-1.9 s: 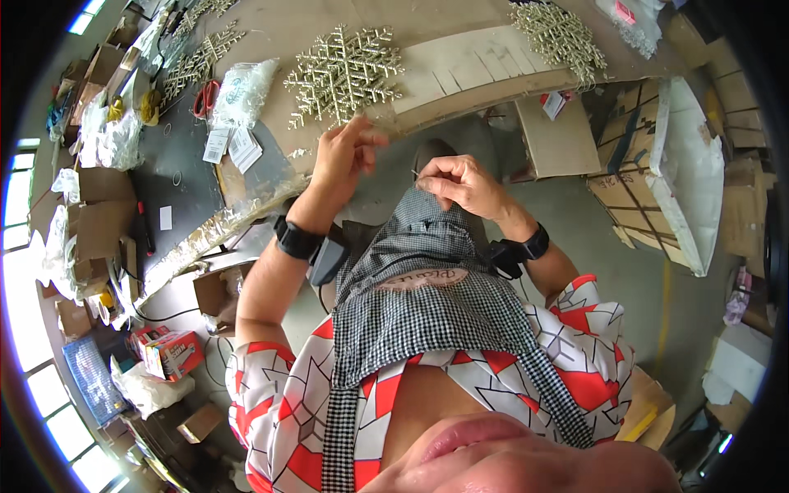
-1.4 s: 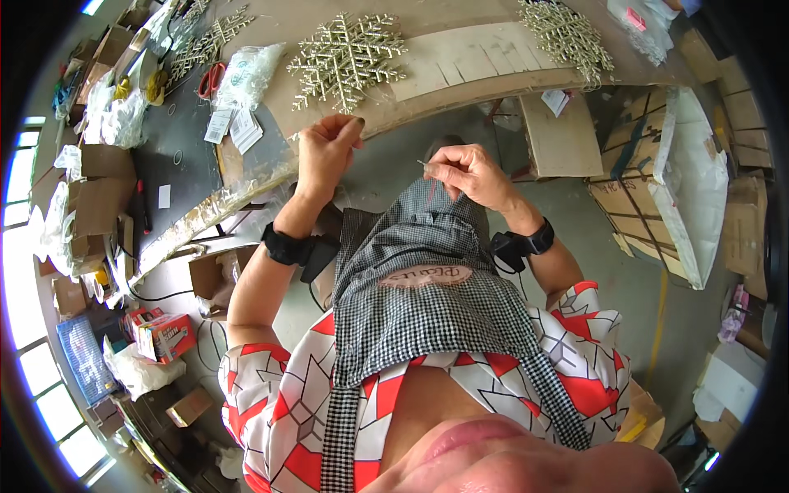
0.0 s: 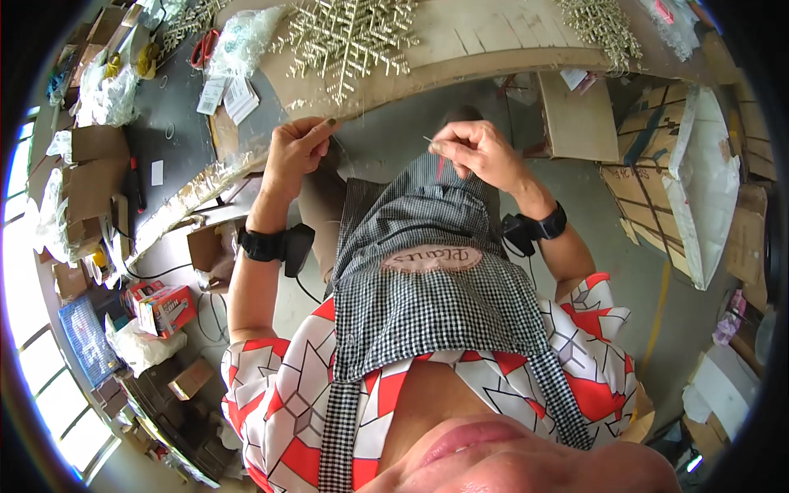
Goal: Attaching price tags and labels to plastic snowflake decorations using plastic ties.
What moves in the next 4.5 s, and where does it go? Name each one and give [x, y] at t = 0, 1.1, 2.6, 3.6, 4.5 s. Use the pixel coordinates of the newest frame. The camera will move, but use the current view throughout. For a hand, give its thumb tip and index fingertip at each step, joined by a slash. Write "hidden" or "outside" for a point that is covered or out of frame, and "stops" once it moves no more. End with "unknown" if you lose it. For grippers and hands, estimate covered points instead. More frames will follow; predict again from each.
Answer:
gold plastic snowflake: [348, 35] [372, 56] stops
red and white price tag: [441, 166] hidden hidden hidden [375, 139]
thin clear plastic tie: [429, 139] [386, 135] [401, 138] [387, 138] [373, 132]
left hand: [328, 122]/[335, 132] [367, 138]/[376, 146] [371, 146]/[378, 149] [379, 143]/[386, 139] [350, 137]/[353, 134]
right hand: [438, 146]/[436, 154] [396, 141]/[404, 148] [409, 141]/[415, 146] [398, 141]/[408, 143] [391, 131]/[383, 133]

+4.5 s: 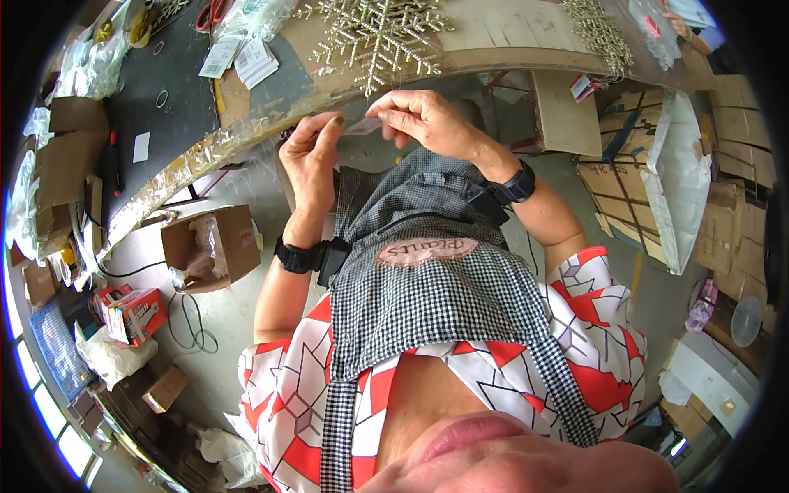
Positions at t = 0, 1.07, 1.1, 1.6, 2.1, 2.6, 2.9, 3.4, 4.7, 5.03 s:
gold plastic snowflake: [377, 39] [389, 37] [388, 37] [386, 39] [387, 33] [386, 33] [382, 37] [383, 43] [629, 54] [617, 38]
red and white price tag: [362, 127] hidden hidden [369, 137] [363, 134] [357, 131] [356, 136] [354, 128] [603, 138] [626, 103]
left hand: [336, 125]/[340, 122] [349, 124]/[354, 108] [352, 123]/[355, 104] [349, 123]/[338, 91] [346, 122]/[339, 90] [343, 120]/[328, 81] [340, 123]/[326, 83] [335, 129]/[325, 88] [323, 129]/[329, 129] [291, 110]/[299, 114]
right hand: [380, 119]/[371, 122] [376, 118]/[362, 118] [373, 120]/[361, 119] [366, 122]/[360, 118] [367, 121]/[358, 118] [362, 117]/[356, 116] [360, 123]/[356, 123] [377, 120]/[374, 132] [615, 88]/[602, 82] [616, 57]/[613, 65]

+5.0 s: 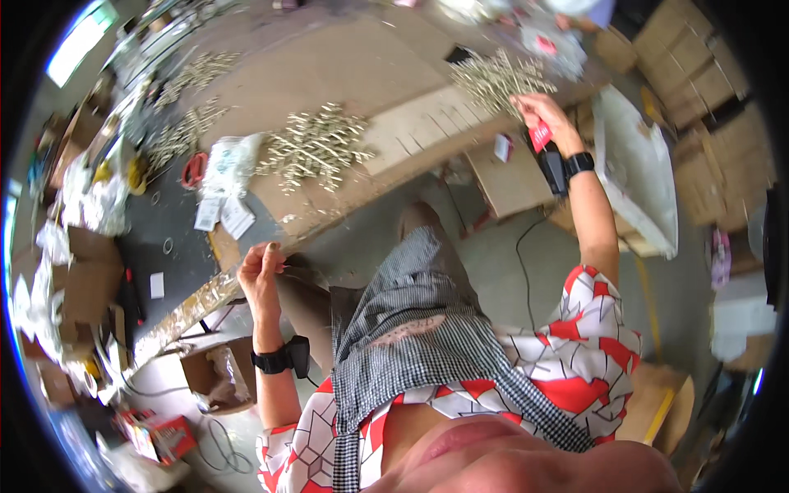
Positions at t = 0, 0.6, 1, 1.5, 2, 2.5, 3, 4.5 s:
left hand: [269, 247]/[276, 250] [269, 245]/[272, 254] [271, 247]/[272, 259] [264, 243]/[266, 256] [258, 243]/[261, 256] stops
right hand: [516, 99]/[516, 108] outside [402, 142]/[389, 134] [426, 181]/[439, 183] [436, 230]/[455, 235] [629, 179]/[580, 212] [708, 344]/[677, 341] [663, 401]/[641, 396]

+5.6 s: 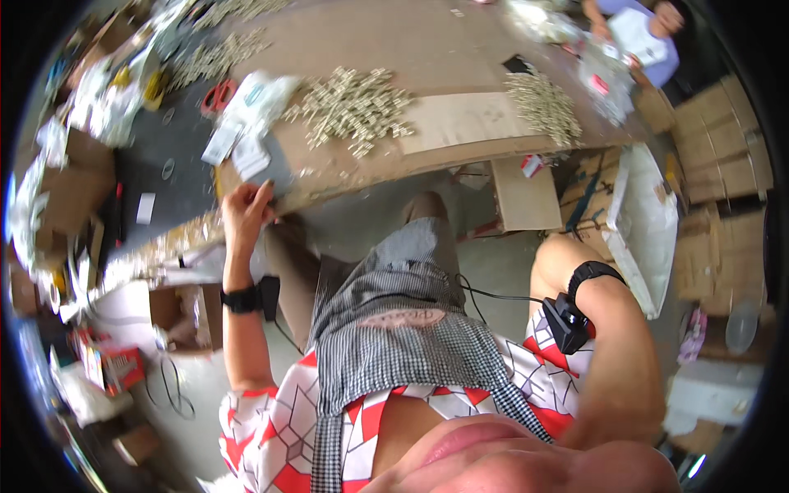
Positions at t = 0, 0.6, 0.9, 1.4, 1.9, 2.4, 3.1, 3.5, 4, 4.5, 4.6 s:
red and white price tag: hidden [221, 146] [221, 146] [231, 147] [217, 149] [271, 199] [273, 197] [299, 170] [292, 172] [314, 196] [308, 173]
thin clear plastic tie: hidden hidden hidden [312, 109] [316, 126] [335, 183] [312, 67] [297, 149] [292, 150] [320, 188] [319, 179]
left hand: [269, 183]/[267, 199] [262, 170]/[252, 154] [259, 176]/[252, 158] [235, 161]/[222, 141] [209, 160]/[207, 156] [270, 207]/[257, 190] [263, 197]/[268, 191] [296, 171]/[293, 154] [298, 173]/[291, 152] [312, 186]/[315, 187] [320, 192]/[318, 187]
right hand: [628, 456]/[613, 439] [303, 107]/[310, 105] [285, 117]/[292, 105] [325, 107]/[335, 108] [323, 124]/[336, 130] [343, 173]/[340, 175] [322, 64]/[322, 73] [310, 149]/[311, 153] [303, 151]/[309, 157] [325, 187]/[326, 187] [331, 184]/[329, 184]

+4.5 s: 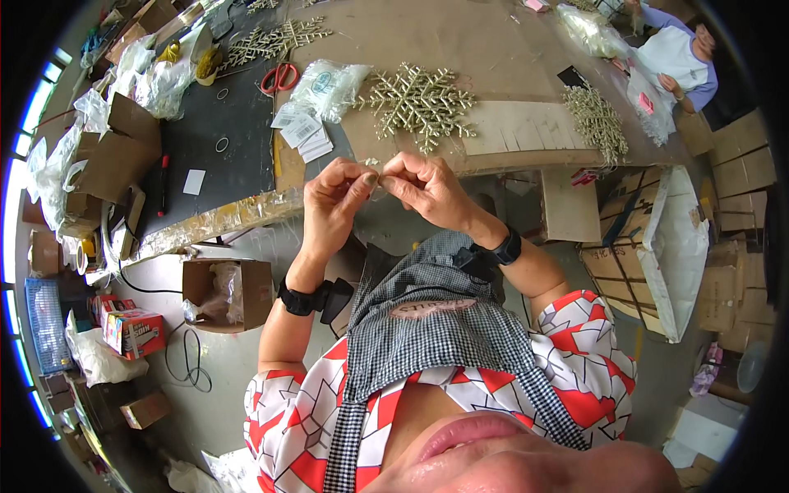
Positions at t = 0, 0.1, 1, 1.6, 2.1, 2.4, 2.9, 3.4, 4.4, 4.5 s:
gold plastic snowflake: [418, 105] [418, 105] [418, 105] [393, 130] [397, 129] [398, 128] [398, 126] [399, 133] stops
red and white price tag: [374, 187] [369, 165] [398, 204] [412, 223] [409, 225] [406, 230] [377, 209] hidden hidden hidden
thin clear plastic tie: [378, 180] [378, 171] [444, 218] [387, 195] [385, 196] [380, 203] [369, 189] [392, 200] [389, 191] [390, 190]
left hand: [372, 177]/[373, 178] [378, 184]/[377, 179] [359, 154]/[349, 146] [357, 192]/[362, 197] [356, 191]/[365, 199] [366, 201]/[372, 203] [351, 191]/[355, 189] [378, 197]/[384, 196] [383, 201]/[381, 171] [383, 201]/[381, 171]
right hand: [384, 180]/[384, 180] [390, 178]/[387, 177] [459, 220]/[462, 227] [398, 200]/[401, 208] [396, 200]/[400, 207] [391, 204]/[397, 211] [385, 198]/[377, 199] [411, 195]/[399, 194] [403, 198]/[394, 191] [404, 198]/[396, 190]

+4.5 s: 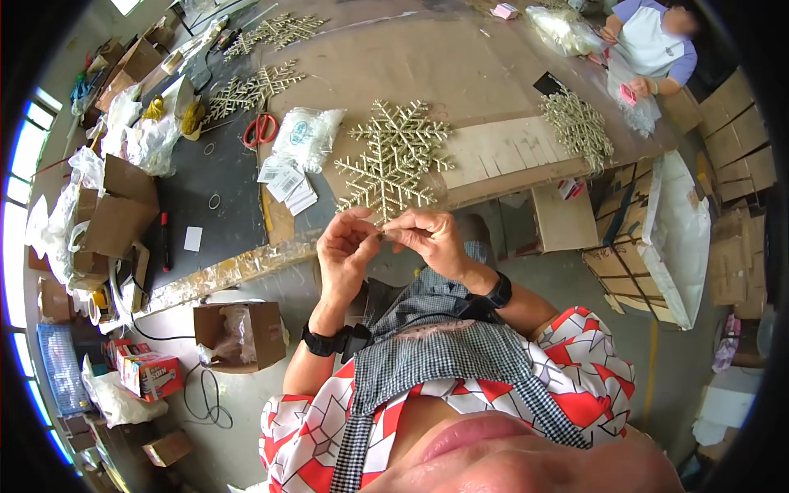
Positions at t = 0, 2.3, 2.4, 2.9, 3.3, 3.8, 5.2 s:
gold plastic snowflake: [382, 180] [376, 180] [376, 178] [368, 185] [391, 157] [591, 130] hidden
red and white price tag: hidden hidden hidden [404, 245] [421, 243] [580, 205] hidden
left hand: [375, 240]/[370, 213] [376, 242]/[366, 208] [373, 243]/[362, 207] [397, 269]/[407, 260] [408, 282]/[423, 276] [356, 227]/[361, 219] [293, 189]/[280, 165]
right hand: [394, 235]/[386, 229] [387, 239]/[384, 237] [384, 239]/[381, 237] [390, 212]/[377, 235] [411, 208]/[397, 209] [604, 157]/[598, 157] [364, 133]/[373, 132]

